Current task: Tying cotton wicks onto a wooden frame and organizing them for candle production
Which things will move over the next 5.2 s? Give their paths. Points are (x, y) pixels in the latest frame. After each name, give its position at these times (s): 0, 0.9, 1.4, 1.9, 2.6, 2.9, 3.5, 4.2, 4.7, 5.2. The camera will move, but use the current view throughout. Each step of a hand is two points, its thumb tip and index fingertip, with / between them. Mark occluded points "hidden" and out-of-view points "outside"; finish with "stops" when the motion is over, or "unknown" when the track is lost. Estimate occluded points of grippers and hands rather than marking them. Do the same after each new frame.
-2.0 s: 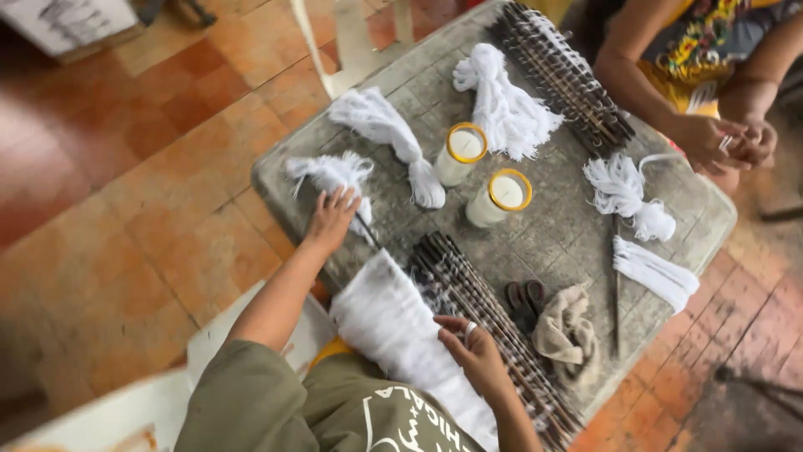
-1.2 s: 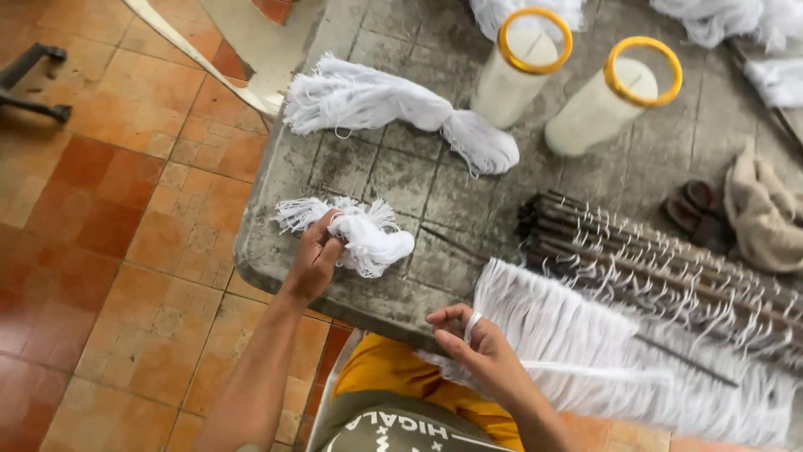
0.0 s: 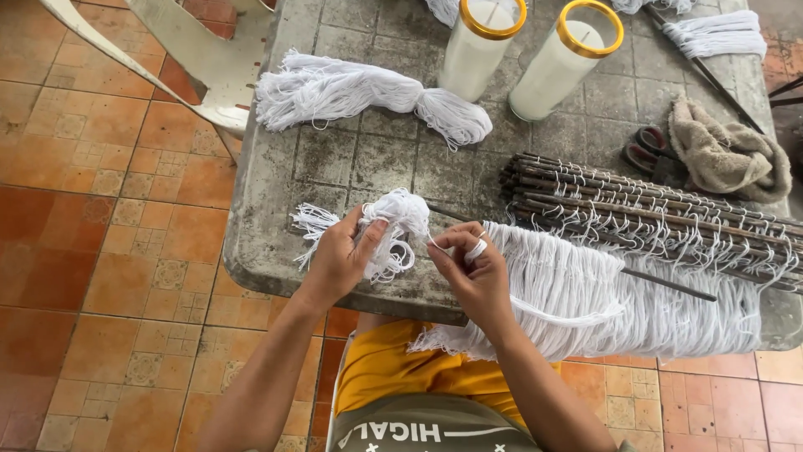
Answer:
small tangled bundle of white cotton wicks: (374, 230) (366, 163) (376, 181) stops
long thin bunch of white cotton wicks: (522, 308) (504, 328) (577, 269) (478, 251) (477, 266) (490, 265) (494, 264) (445, 248) (590, 206) (451, 234)
single white cotton wick: (429, 239) (420, 375) (463, 232) (410, 251) (391, 246) (396, 248) (390, 252) (408, 257) (443, 208) (410, 238)
left hand: (379, 228)/(379, 229) (384, 167)/(378, 141) (363, 225)/(371, 221) (388, 238)/(389, 220) (378, 251)/(375, 242) (379, 245)/(371, 245) (365, 269)/(355, 269) (407, 257)/(407, 244) (336, 234)/(354, 249) (415, 246)/(408, 246)
right hand: (431, 249)/(433, 250) (469, 342)/(464, 349) (596, 213)/(583, 213) (437, 259)/(438, 261) (394, 256)/(409, 246) (412, 256)/(420, 255) (415, 259)/(424, 252) (404, 264)/(404, 263) (543, 177)/(546, 186) (415, 253)/(416, 245)

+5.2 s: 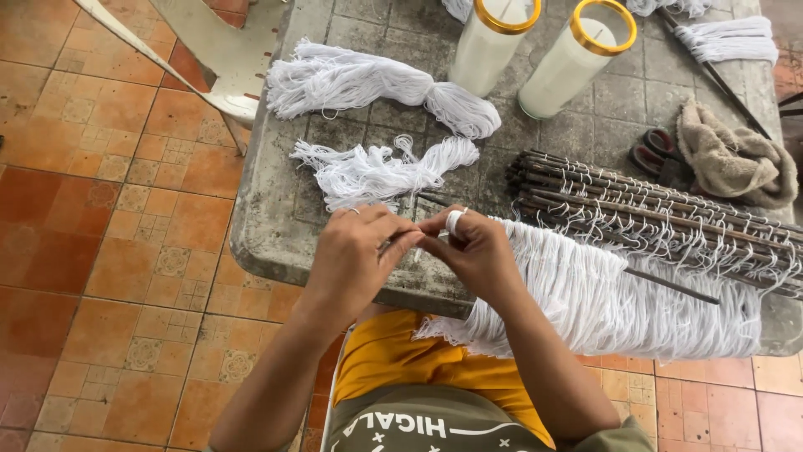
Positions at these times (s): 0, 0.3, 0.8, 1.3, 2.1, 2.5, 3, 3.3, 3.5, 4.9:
long thin bunch of white cotton wicks: (455, 226) (470, 215) (461, 216) (460, 211) (478, 296) (471, 290) (480, 294) (478, 290) (474, 291) (475, 277)
single white cotton wick: (414, 229) (419, 227) (438, 262) (430, 243) (427, 265) (423, 272) (446, 235) (446, 241) (448, 231) (441, 230)
left hand: (419, 236)/(412, 236) (405, 245)/(405, 246) (419, 222)/(416, 222) (434, 267)/(436, 275) (453, 231)/(459, 225) (451, 237)/(453, 220) (442, 252)/(437, 256) (458, 216)/(455, 220) (456, 214)/(454, 217) (438, 222)/(423, 220)
right hand: (419, 244)/(420, 236) (426, 223)/(428, 217) (423, 237)/(428, 227) (419, 230)/(416, 223) (461, 244)/(463, 245) (455, 234)/(460, 228) (480, 205)/(488, 202) (463, 218)/(468, 217) (464, 220)/(463, 224) (456, 217)/(449, 230)

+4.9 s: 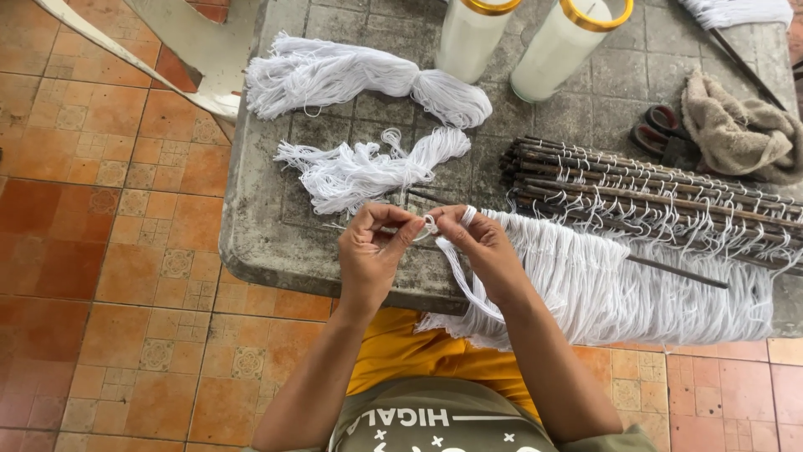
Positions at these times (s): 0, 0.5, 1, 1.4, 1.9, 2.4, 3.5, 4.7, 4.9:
long thin bunch of white cotton wicks: (462, 279) (462, 283) (460, 286) (462, 285) (454, 276) (457, 270) (457, 277) (455, 288) (467, 296)
single white cotton wick: (424, 231) (427, 241) (427, 237) (421, 248) (418, 244) (417, 244) (419, 240) (416, 244) (395, 252)
left hand: (421, 223)/(406, 221) (428, 231)/(418, 229) (413, 228)/(406, 219) (413, 220)/(406, 210) (405, 215)/(402, 204) (417, 218)/(418, 204) (415, 217)/(414, 226) (441, 228)/(445, 222) (471, 253)/(473, 237)
right hand: (439, 216)/(433, 230) (448, 216)/(444, 229) (442, 232)/(439, 243) (437, 230)/(431, 240) (444, 221)/(428, 207) (452, 222)/(423, 218) (434, 237)/(430, 242) (429, 264)/(425, 266) (475, 231)/(445, 222)

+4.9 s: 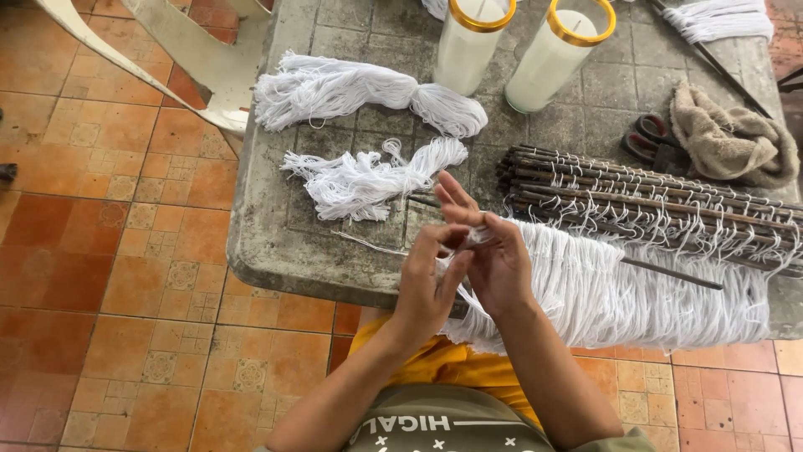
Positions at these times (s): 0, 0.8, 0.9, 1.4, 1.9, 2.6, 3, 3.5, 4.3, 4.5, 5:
small tangled bundle of white cotton wicks: (371, 177) (371, 177) (371, 177) (365, 173) (341, 191) (348, 194) (349, 193) (345, 190) (335, 179) stops
long thin bunch of white cotton wicks: (464, 291) (452, 270) (447, 277) (513, 302) (439, 290) (474, 267) (447, 298) (441, 284) (483, 262) (550, 285) (474, 267)
single white cotton wick: hidden hidden hidden hidden hidden hidden (378, 242) (407, 226) (458, 220) (450, 216) (398, 214)
left hand: (467, 250)/(469, 236) (448, 246)/(433, 231) (454, 256)/(449, 239) (403, 198)/(395, 168) (356, 206)/(352, 197) (363, 199)/(367, 184) (367, 199)/(368, 186) (360, 194)/(363, 176) (416, 233)/(444, 212) (348, 221)/(367, 209) (358, 219)/(362, 210)
right hand: (470, 228)/(442, 221) (504, 204)/(469, 184) (497, 206)/(465, 191) (696, 330)/(693, 364) (400, 220)/(400, 214) (501, 247)/(497, 250) (388, 256)/(397, 242) (436, 252)/(436, 251) (499, 215)/(501, 212) (585, 210)/(586, 204) (449, 226)/(449, 232)

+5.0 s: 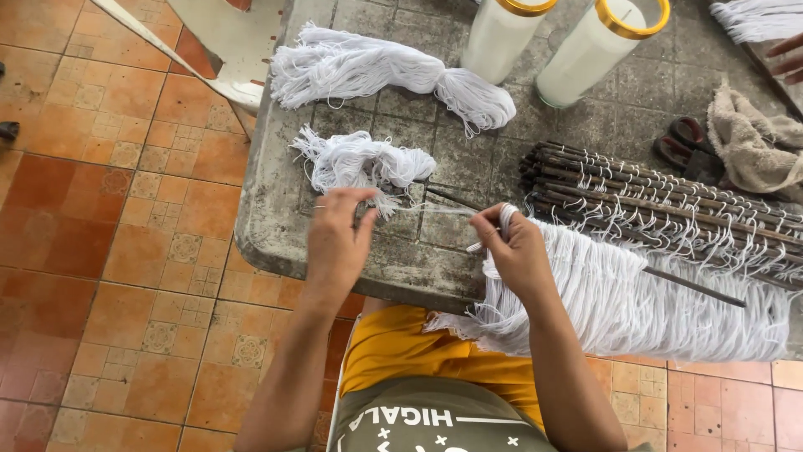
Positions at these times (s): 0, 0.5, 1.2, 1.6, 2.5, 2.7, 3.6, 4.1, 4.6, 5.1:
long thin bunch of white cotton wicks: (496, 270) (489, 257) (475, 267) (464, 263) (483, 251) (455, 233) (457, 264) stops
single white cotton wick: (420, 210) (428, 218) (459, 237) (469, 217) (462, 217) (495, 109) (447, 217) (441, 222) (452, 214) (453, 214)
left hand: (378, 212)/(382, 203) (459, 227)/(463, 236) (455, 246)/(451, 256) (465, 237)/(463, 232) (450, 187)/(460, 194) (480, 94)/(484, 102) (462, 218)/(459, 235) (461, 224)/(462, 241) stops
right hand: (472, 225)/(471, 231) (456, 262)/(455, 261) (473, 223)/(462, 218) (469, 225)/(460, 226) (475, 173)/(460, 174) (527, 69)/(506, 61) (463, 212)/(454, 207) (456, 214)/(449, 211) (451, 224)/(443, 222) (447, 221)/(441, 219)

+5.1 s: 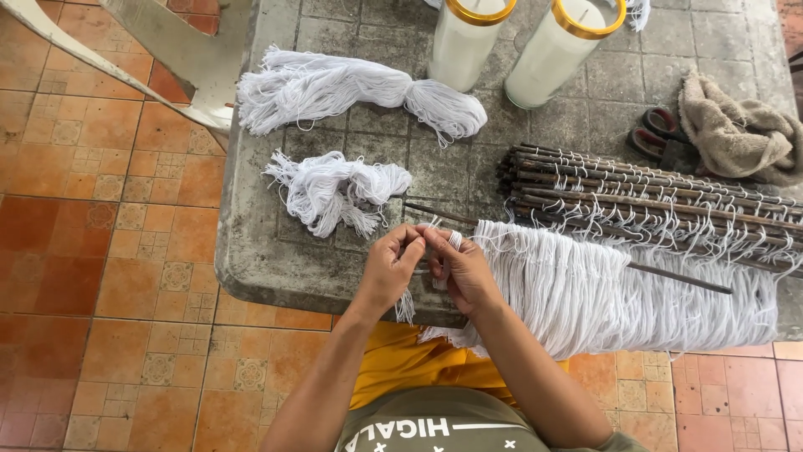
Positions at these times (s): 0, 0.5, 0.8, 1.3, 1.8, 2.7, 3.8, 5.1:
long thin bunch of white cotton wicks: (438, 279) (437, 278) (445, 248) (469, 250) (427, 277) (461, 244) (501, 239) (443, 266)
single white cotton wick: (432, 226) (420, 240) (446, 232) (411, 217) (413, 245) (421, 263) (444, 253) (437, 242)
left hand: (434, 238)/(438, 255) (432, 226)/(433, 241) (426, 239)/(436, 258) (312, 221)/(321, 236) (405, 252)/(405, 260) (427, 276)/(435, 278) (469, 255)/(456, 250) (425, 230)/(429, 238)
right hand: (427, 233)/(422, 230) (427, 240)/(429, 245) (463, 216)/(464, 217) (526, 215)/(533, 207) (417, 253)/(417, 247) (404, 260)/(403, 253) (462, 234)/(469, 231) (452, 245)/(448, 253)

